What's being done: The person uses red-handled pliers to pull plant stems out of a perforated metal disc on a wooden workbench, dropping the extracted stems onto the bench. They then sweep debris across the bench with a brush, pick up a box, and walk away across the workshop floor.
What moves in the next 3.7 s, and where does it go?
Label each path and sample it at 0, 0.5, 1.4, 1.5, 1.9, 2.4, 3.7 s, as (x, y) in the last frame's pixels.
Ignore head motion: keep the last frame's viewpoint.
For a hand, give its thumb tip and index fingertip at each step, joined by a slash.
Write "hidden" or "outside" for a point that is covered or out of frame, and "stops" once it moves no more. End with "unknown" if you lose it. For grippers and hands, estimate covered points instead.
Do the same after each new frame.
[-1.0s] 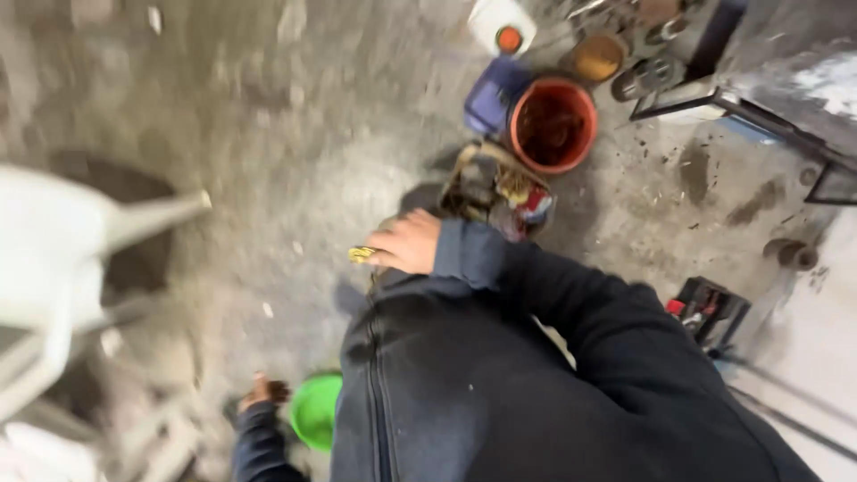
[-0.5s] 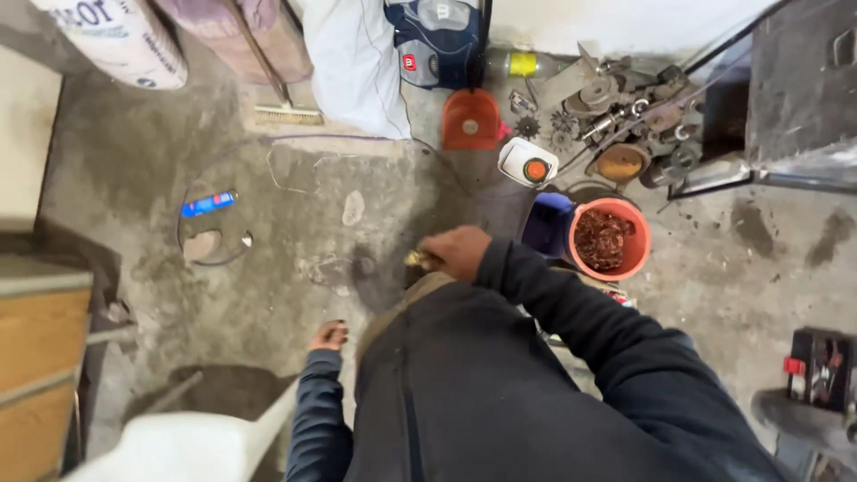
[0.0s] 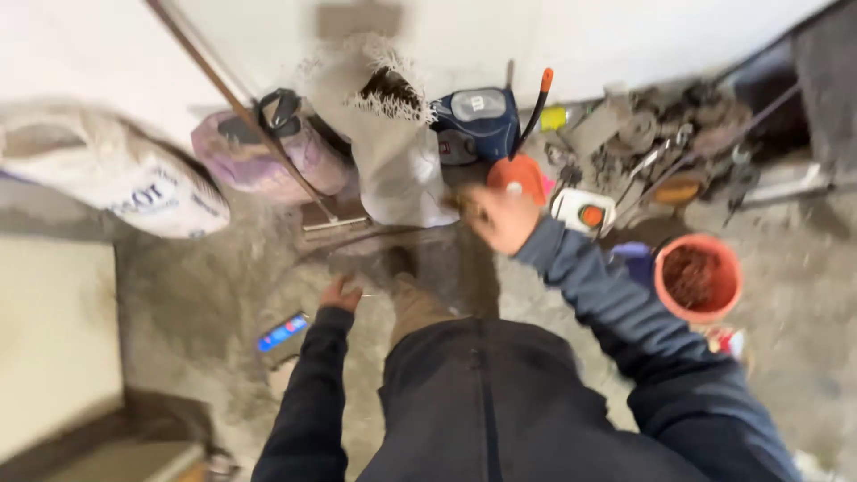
small brass metal piece: (455, 201) outside hidden hidden hidden hidden hidden
left hand: (361, 287)/(350, 272) (375, 134)/(376, 110) (510, 292)/(520, 275) (524, 340)/(533, 330) (558, 327)/(554, 313) (818, 453)/(809, 446) (832, 338)/(817, 330)
right hand: (465, 215)/(457, 195) (344, 7)/outside (552, 426)/(558, 418) (554, 466)/(558, 460) outside outside outside

